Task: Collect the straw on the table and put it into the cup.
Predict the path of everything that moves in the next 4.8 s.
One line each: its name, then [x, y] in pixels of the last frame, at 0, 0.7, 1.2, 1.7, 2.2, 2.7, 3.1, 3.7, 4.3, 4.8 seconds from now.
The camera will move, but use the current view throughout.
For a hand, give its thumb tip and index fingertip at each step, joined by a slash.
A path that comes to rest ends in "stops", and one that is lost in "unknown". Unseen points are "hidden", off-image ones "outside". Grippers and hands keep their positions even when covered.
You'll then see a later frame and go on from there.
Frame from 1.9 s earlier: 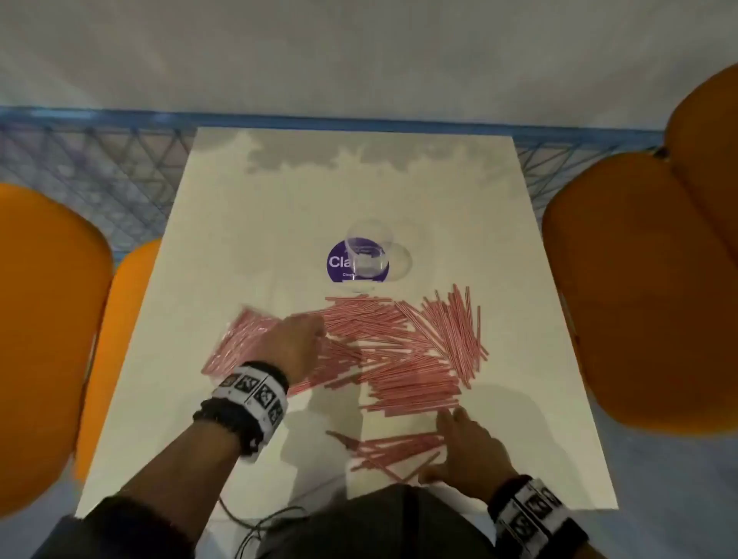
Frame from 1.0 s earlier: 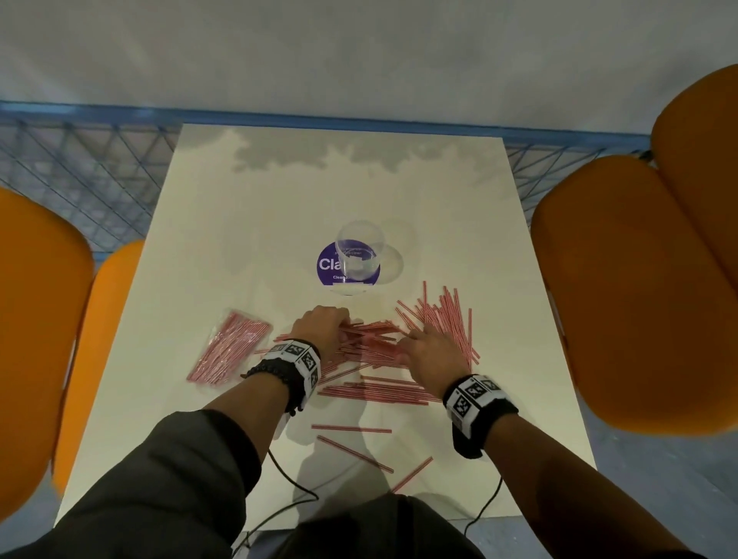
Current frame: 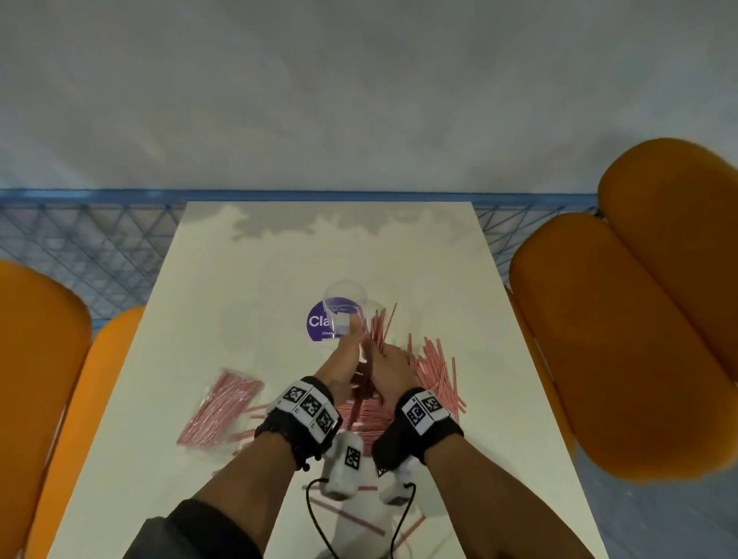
bunch of red straws: [372, 352] [373, 334] [373, 347] [360, 355] [369, 372] [393, 305] [347, 299] stops
bunch of red straws: [436, 371] [436, 371] [436, 371] [436, 371] [436, 371] [436, 371] [436, 371] [436, 371] [415, 362] [412, 351]
left hand: [363, 313]/[389, 344] [350, 350]/[389, 368] [353, 352]/[384, 376] [330, 330]/[379, 347] [360, 381]/[339, 407] [355, 326]/[334, 273] [358, 326]/[338, 286] [335, 319]/[322, 291] [382, 396]/[365, 370] [414, 357]/[401, 363]
right hand: [360, 330]/[355, 365] [341, 310]/[354, 356] [354, 295]/[364, 344] [339, 300]/[359, 349] [365, 332]/[376, 360] [402, 265]/[419, 294] [347, 265]/[358, 275] [376, 313]/[381, 324] [399, 385]/[432, 363] [409, 375]/[417, 369]

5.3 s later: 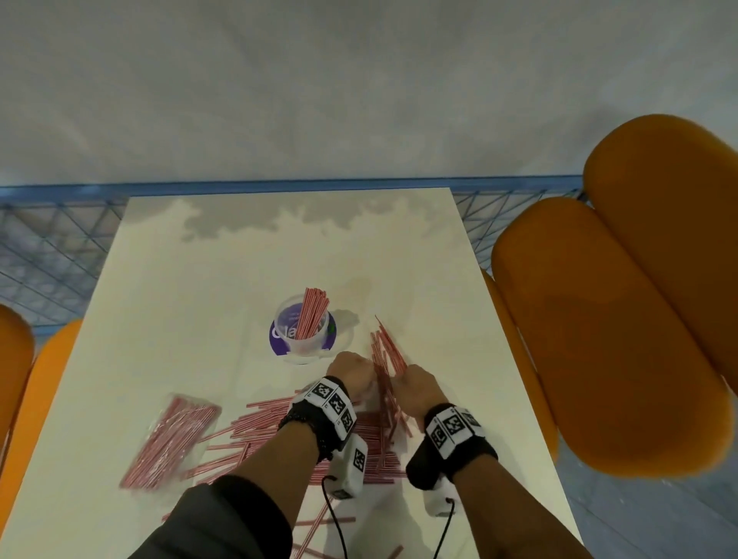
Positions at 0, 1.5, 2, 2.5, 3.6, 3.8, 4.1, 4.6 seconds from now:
bunch of red straws: [387, 371] [335, 324] [322, 370] [321, 388] [355, 326] [327, 300] [313, 322] [314, 307]
left hand: [370, 366]/[372, 375] [324, 341]/[356, 354] [302, 340]/[325, 380] [327, 412]/[321, 428] [302, 348]/[285, 305] [315, 359]/[295, 277] [325, 343]/[310, 291] [316, 331]/[284, 274]
right hand: [396, 377]/[398, 386] [291, 299]/[310, 364] [321, 289]/[333, 352] [316, 327]/[338, 382] [354, 272]/[376, 298] [329, 251]/[349, 273] [292, 292]/[294, 290] [334, 312]/[338, 316]

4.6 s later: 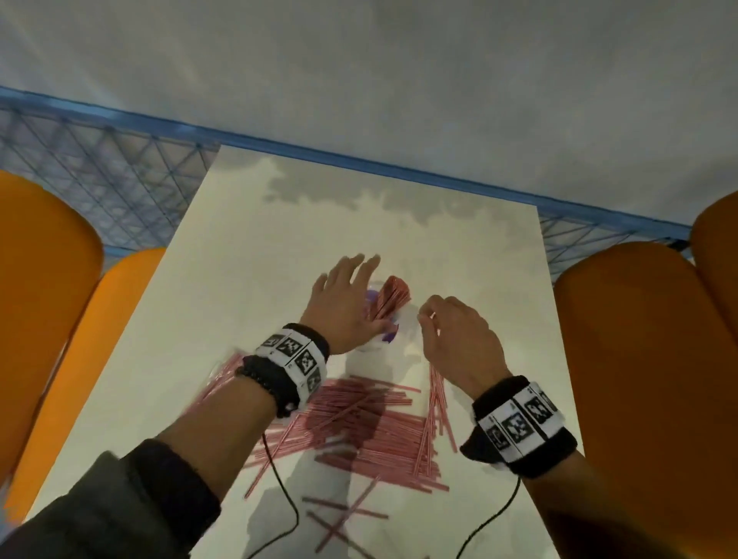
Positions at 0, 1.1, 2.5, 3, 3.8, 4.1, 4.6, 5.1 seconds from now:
bunch of red straws: [386, 452] [363, 465] [396, 399] [362, 392] [394, 348] [350, 402] [360, 404] [380, 393]
left hand: [396, 329]/[373, 262] [299, 494]/[288, 431] [280, 428]/[292, 410] [353, 402]/[333, 333] [349, 372]/[379, 403] [344, 375]/[390, 386] [353, 369]/[397, 400] [367, 406]/[347, 435]
right hand: [422, 315]/[422, 318] [349, 497]/[361, 439] [381, 362]/[377, 384] [330, 367]/[326, 390] [359, 308]/[391, 356] [303, 369]/[338, 409] [337, 333]/[367, 391] [391, 344]/[402, 382]

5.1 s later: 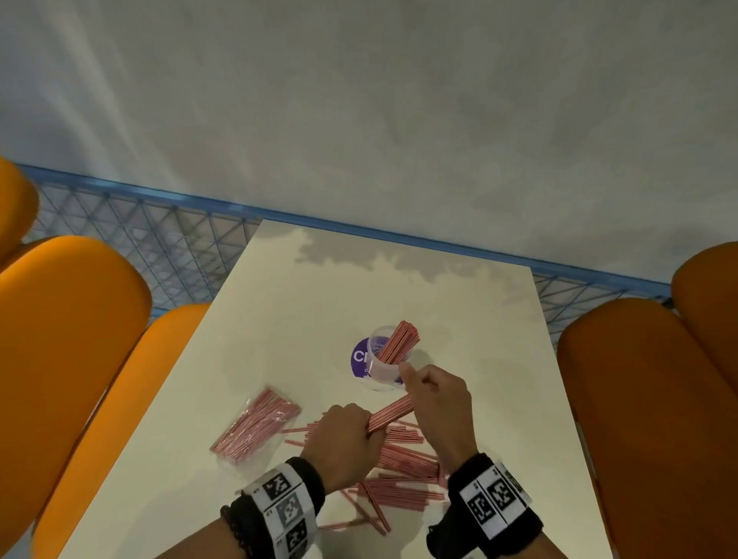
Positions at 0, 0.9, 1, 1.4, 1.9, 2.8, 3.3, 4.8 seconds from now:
bunch of red straws: [394, 410] [400, 354] [399, 353] [401, 343] stops
bunch of red straws: hidden hidden hidden [384, 426] [389, 439] [360, 437] [365, 428] [433, 331]
left hand: [384, 422]/[367, 447] [411, 374]/[397, 334] [411, 373]/[397, 335] [410, 368]/[385, 307] [357, 454]/[359, 414] [331, 421]/[334, 417] [343, 402]/[325, 424] [364, 380]/[393, 417]
right hand: [403, 363]/[412, 399] [404, 331]/[403, 330] [403, 327]/[407, 328] [436, 317]/[441, 312] [421, 439]/[435, 422] [371, 440]/[386, 410] [387, 433]/[389, 431] [426, 293]/[429, 338]

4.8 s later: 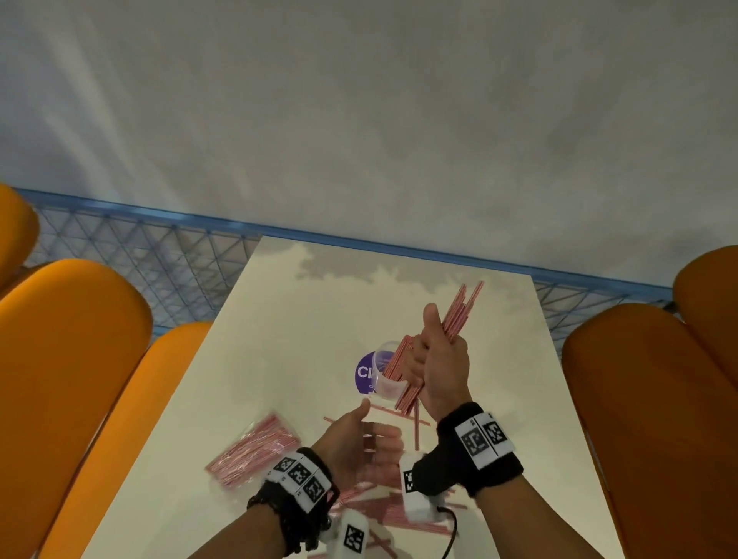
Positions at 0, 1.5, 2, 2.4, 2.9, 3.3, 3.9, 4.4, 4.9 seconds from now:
bunch of red straws: [438, 349] [405, 420] [407, 357] stops
bunch of red straws: hidden hidden hidden [396, 463] [407, 466] [407, 461] [387, 474] [390, 480] [386, 473]
left hand: [369, 398]/[400, 435] [382, 395]/[371, 439] [414, 394]/[397, 327] [416, 391]/[390, 323] [377, 493]/[372, 432] [387, 480]/[377, 431] [340, 474]/[338, 439] [374, 487]/[381, 486] [392, 479]/[391, 477]
right hand: [429, 310]/[434, 355] [414, 376]/[428, 418] [411, 331]/[406, 323] [468, 341]/[472, 353] [411, 453]/[442, 408] [417, 449]/[426, 441] [392, 480]/[397, 452] [400, 465]/[393, 458] [395, 478]/[391, 470]

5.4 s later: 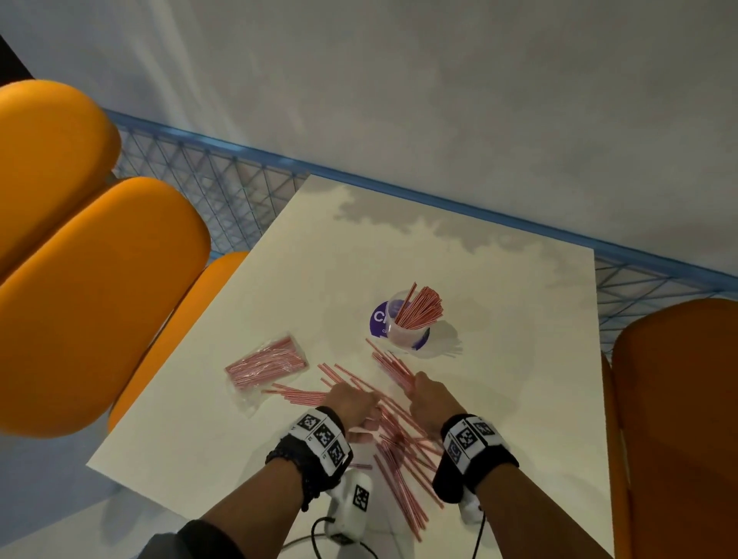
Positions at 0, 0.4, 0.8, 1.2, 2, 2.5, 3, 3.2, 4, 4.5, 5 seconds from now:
bunch of red straws: [402, 375] [392, 365] [398, 345] [415, 283] [382, 324] [398, 338] [414, 356] [437, 304] [420, 306] stops
bunch of red straws: hidden [395, 429] [395, 429] [395, 429] [395, 429] [395, 429] [395, 429] [395, 429] [395, 429] [390, 429] [379, 408]
small bunch of red straws: [297, 395] [297, 395] [297, 395] [297, 395] [297, 395] [297, 395] [297, 395] [297, 395] [297, 395] [320, 392] [316, 424]
left hand: [379, 394]/[383, 407] [344, 281]/[361, 319] [349, 298]/[375, 331] [388, 320]/[416, 351] [376, 315]/[407, 337] [378, 313]/[391, 367] [386, 330]/[376, 354] [404, 335]/[390, 278] [423, 331]/[405, 257] [327, 467]/[319, 390] [332, 428]/[361, 422]
right hand: [412, 394]/[416, 388] [386, 376]/[406, 392] [383, 344]/[401, 373] [372, 252]/[405, 307] [359, 270]/[361, 304] [391, 274]/[394, 338] [430, 313]/[439, 349] [453, 267]/[465, 296] [433, 277]/[447, 270] [385, 508]/[434, 425] [405, 433]/[404, 424]

